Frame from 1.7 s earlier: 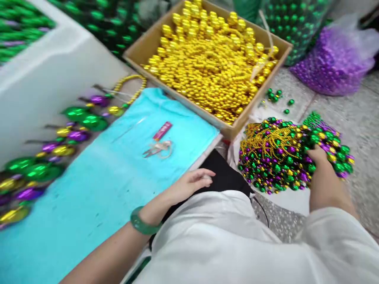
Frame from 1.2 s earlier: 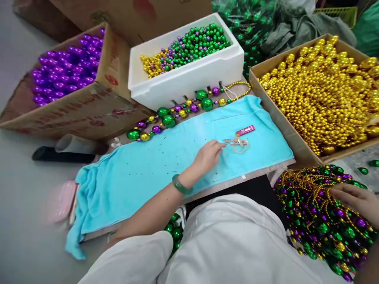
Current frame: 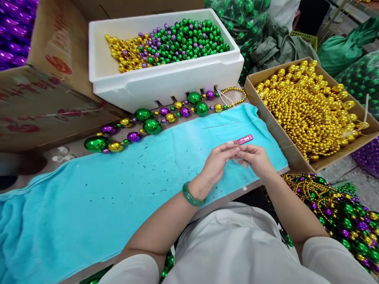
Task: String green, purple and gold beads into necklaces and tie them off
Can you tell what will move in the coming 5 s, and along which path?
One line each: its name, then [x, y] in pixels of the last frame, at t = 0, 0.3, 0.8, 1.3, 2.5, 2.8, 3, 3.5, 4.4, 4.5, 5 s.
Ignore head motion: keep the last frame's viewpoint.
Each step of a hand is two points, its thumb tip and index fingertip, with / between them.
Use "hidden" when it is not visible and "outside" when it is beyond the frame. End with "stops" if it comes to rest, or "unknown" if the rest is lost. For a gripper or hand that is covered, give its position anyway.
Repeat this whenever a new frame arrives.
small scissors: [238, 156] [238, 156] [238, 156] [240, 154] [262, 152] stops
thin white thread: hidden hidden hidden hidden [259, 118] [256, 119] [251, 132] [245, 152] [241, 120] [249, 120] [256, 118]
left hand: [240, 150]/[240, 150] [242, 161]/[241, 160] [265, 172]/[266, 173] [237, 156]/[240, 151] [251, 147]/[247, 148] [240, 138]/[239, 128] [250, 139]/[249, 134] [244, 156]/[244, 162] [223, 128]/[221, 124] [222, 126]/[220, 123] [224, 126]/[225, 127]
right hand: [235, 154]/[233, 152] [275, 180]/[275, 183] [272, 180]/[267, 174] [279, 182]/[275, 183] [277, 111]/[276, 115] [265, 119]/[265, 124] [253, 132]/[254, 136] [246, 154]/[246, 157] [253, 119]/[248, 121] [264, 114]/[257, 115] [277, 114]/[269, 116]

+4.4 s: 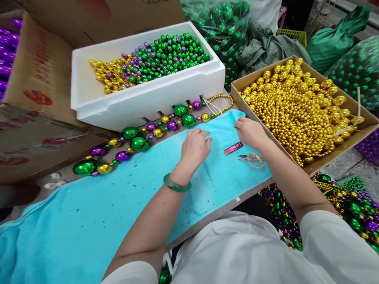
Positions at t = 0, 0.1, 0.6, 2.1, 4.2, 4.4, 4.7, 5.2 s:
long beading needle: [212, 134] [210, 135] [202, 137] [131, 190] hidden hidden [114, 169] hidden
thin white thread: [228, 129] [236, 129] [244, 125] [223, 32] [318, 133] hidden hidden hidden
left hand: [210, 139]/[209, 134] [209, 138]/[208, 134] [213, 136]/[215, 136] [147, 167]/[149, 161] unknown
right hand: [239, 127]/[236, 129] [249, 122]/[244, 122] [263, 121]/[257, 122] unknown

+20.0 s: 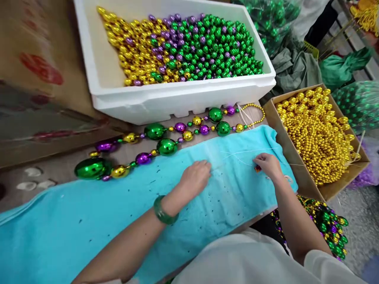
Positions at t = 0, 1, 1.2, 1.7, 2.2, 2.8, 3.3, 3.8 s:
long beading needle: [217, 167] [241, 265] [247, 270] [247, 265] [241, 253] [235, 248] [239, 238] [234, 236]
thin white thread: [243, 159] [256, 274] outside [259, 274] [249, 257] [243, 253] [246, 242] [241, 239]
left hand: [207, 174]/[208, 174] [251, 283]/[247, 252] outside/[253, 258] [252, 280]/[251, 252] [241, 266]/[245, 243] [236, 260]/[240, 239] [238, 252]/[243, 232] [234, 248]/[237, 228]
right hand: [254, 159]/[256, 162] outside/[264, 283] outside outside [257, 275]/[254, 270] [254, 266]/[256, 268] [255, 257]/[257, 259] [250, 255]/[251, 257]

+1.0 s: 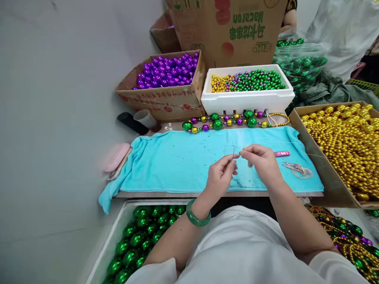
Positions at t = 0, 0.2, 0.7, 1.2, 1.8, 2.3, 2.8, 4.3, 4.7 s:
long beading needle: [233, 154] [236, 158] [237, 163] [236, 159] [234, 155] [238, 153] [236, 153] [240, 155] [236, 147]
thin white thread: [239, 154] [241, 160] [241, 160] [239, 155] [237, 151] [241, 149] [238, 149] [246, 146] [293, 139]
left hand: [236, 162]/[239, 157] [237, 168]/[242, 162] [238, 169]/[243, 163] [234, 164]/[240, 157] [232, 160]/[238, 154] [235, 160]/[241, 153] [233, 158]/[239, 153] [234, 155]/[239, 154] [227, 149]/[232, 149]
right hand: [240, 152]/[242, 157] [244, 160]/[248, 165] [242, 162]/[245, 165] [240, 155]/[240, 159] [240, 154]/[241, 156] [242, 153]/[243, 155] [240, 152]/[240, 154] [248, 139]/[248, 141] [336, 126]/[333, 133]

